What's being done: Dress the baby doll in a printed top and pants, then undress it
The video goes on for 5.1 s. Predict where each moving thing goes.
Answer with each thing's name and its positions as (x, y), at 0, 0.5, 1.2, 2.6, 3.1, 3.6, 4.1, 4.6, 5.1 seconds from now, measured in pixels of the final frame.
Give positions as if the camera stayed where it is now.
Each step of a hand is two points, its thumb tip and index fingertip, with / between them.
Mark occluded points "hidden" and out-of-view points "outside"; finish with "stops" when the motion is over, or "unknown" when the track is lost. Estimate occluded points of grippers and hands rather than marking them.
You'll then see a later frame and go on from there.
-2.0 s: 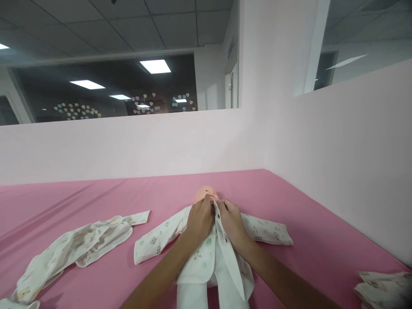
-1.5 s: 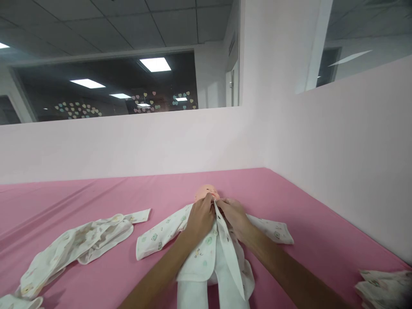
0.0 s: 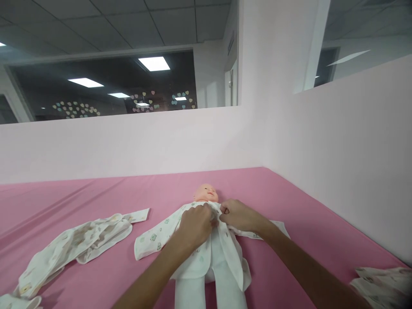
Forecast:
left hand: (212, 220)/(207, 221) (205, 212)/(205, 215) (211, 204)/(208, 205) (211, 208)/(211, 210) (212, 211)/(207, 216) (210, 203)/(205, 213) stops
right hand: (226, 219)/(232, 217) (219, 203)/(225, 208) (217, 202)/(218, 208) (217, 204)/(217, 204) (217, 208)/(222, 212) (212, 206)/(213, 211) (213, 202)/(212, 210) (213, 204)/(215, 210) (215, 207)/(215, 210)

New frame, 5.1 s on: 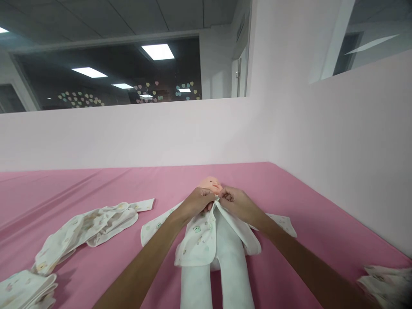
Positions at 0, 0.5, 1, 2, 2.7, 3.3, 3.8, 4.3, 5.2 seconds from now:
white printed baby top: (214, 223) (214, 223) (221, 216) (215, 208) (216, 208) (216, 213) (216, 216) (216, 222) (215, 224)
left hand: (217, 197)/(209, 205) (215, 195)/(210, 202) (213, 237)/(217, 226) (198, 210)/(194, 212) (208, 204)/(204, 210) (210, 205)/(208, 211) (213, 204)/(208, 210) (213, 210)/(210, 212) (215, 202)/(211, 210)
right hand: (221, 199)/(221, 202) (222, 200)/(224, 203) (245, 227)/(249, 219) (238, 210)/(241, 212) (230, 195)/(235, 204) (225, 205)/(220, 214) (224, 203)/(234, 212) (224, 203)/(222, 214) (219, 201)/(220, 208)

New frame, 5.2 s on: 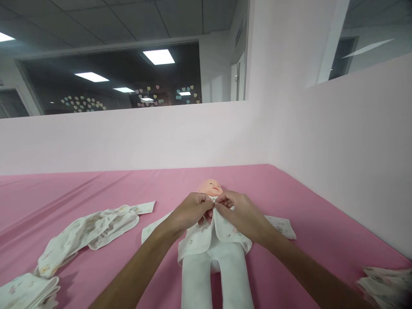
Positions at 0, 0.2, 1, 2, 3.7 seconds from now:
white printed baby top: (214, 226) (214, 229) (213, 227) (211, 228) (222, 249)
white printed baby pants: (389, 287) (389, 287) (389, 287) (389, 287) outside
left hand: (215, 204)/(211, 213) (212, 212)/(205, 220) (199, 202)/(195, 205) (197, 195)/(197, 200) outside
right hand: (219, 203)/(220, 210) (221, 216)/(227, 225) (228, 205)/(231, 211) (217, 209)/(217, 213) unknown

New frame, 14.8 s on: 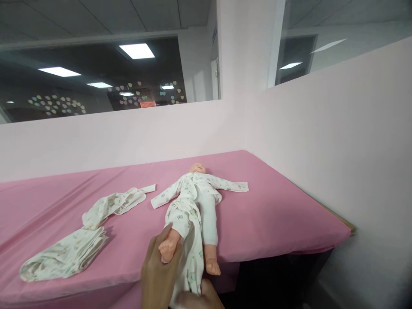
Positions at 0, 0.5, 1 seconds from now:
white printed baby pants: (187, 233) (196, 199) (202, 212)
left hand: (177, 243)/(178, 239) (171, 246)/(162, 238) unknown
right hand: (178, 294)/(177, 280) (242, 186)/(239, 186) (247, 248)/(239, 240)

